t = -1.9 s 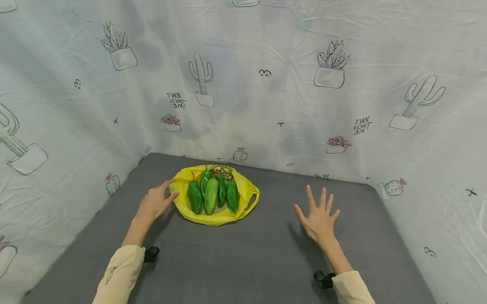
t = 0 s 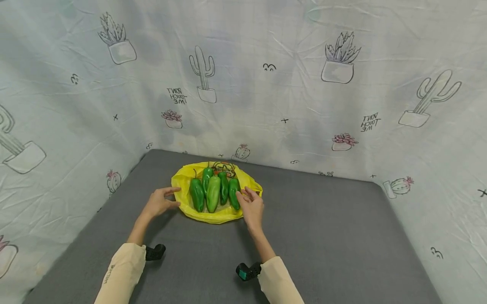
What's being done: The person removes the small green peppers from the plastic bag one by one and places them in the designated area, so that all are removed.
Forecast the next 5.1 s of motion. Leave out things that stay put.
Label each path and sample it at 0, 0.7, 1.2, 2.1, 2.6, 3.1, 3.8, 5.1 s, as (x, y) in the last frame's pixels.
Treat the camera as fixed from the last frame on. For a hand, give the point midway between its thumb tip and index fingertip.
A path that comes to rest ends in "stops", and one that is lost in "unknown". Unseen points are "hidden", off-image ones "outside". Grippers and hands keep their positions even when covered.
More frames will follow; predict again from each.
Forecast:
dark green pepper: (234, 193) (230, 192) (229, 192) (230, 191) (239, 185) (253, 184) (270, 185) (275, 189)
left hand: (176, 198) (169, 197) stops
right hand: (238, 190) (227, 196) (225, 198) (228, 196) (238, 190) (252, 190) (269, 190) (274, 195)

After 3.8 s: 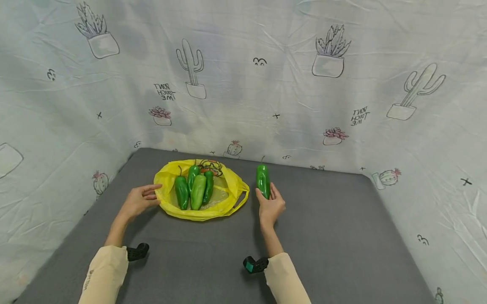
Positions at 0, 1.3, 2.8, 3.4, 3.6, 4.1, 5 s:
right hand: (262, 187) (267, 191) (263, 192) (263, 190) (266, 188) (269, 177) (250, 172)

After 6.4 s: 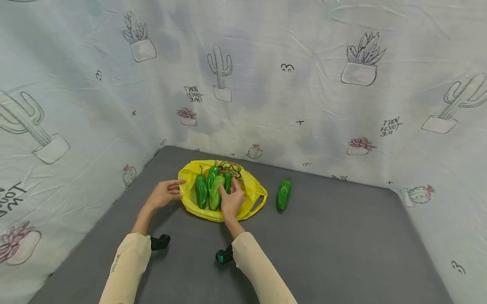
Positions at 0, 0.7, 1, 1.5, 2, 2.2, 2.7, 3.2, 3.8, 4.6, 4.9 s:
dark green pepper: (228, 183) (229, 185) (230, 185) (231, 185) (230, 184) (231, 182) (236, 179) (253, 174) (285, 179) (309, 196) (305, 199)
right hand: (224, 181) (225, 184) (227, 186) (226, 190) (229, 190) (231, 185) (234, 183) (248, 183) (280, 188) (303, 202) (300, 204)

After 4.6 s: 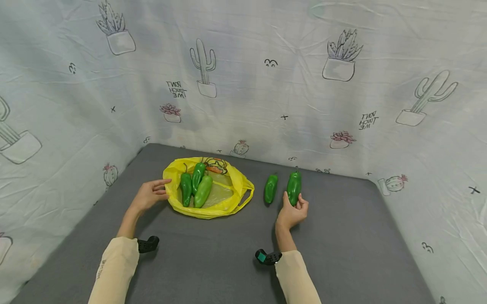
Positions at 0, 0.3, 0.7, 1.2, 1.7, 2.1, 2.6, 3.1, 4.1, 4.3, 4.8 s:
right hand: (289, 195) (286, 198) (284, 197) (284, 197) (284, 197) (287, 193) (291, 184) (276, 182) (235, 183) (227, 183) (215, 185)

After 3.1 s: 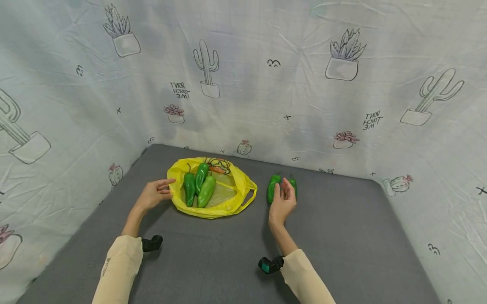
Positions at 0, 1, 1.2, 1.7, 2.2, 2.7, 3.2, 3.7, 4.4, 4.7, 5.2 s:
light green pepper: (207, 191) (207, 191) (207, 191) (207, 191) (207, 191) (209, 188) (213, 187) (212, 187) (212, 186) (214, 185) (225, 180)
right hand: (279, 182) (238, 183) (230, 183) (218, 185) (211, 187) (205, 190) (207, 190) (205, 193) (208, 188) (209, 188) (222, 182)

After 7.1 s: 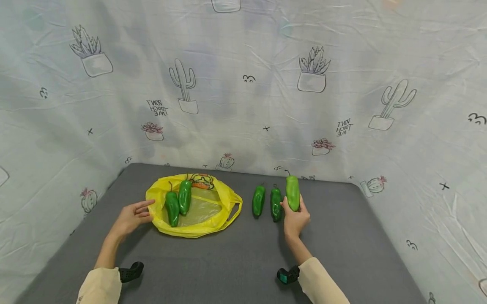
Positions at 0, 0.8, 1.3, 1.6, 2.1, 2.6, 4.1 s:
light green pepper: (293, 193) (298, 199) (295, 202) (292, 200) (291, 201) stops
right hand: (290, 195) (297, 203) (293, 206) (291, 206) (288, 209) (288, 208) (225, 193)

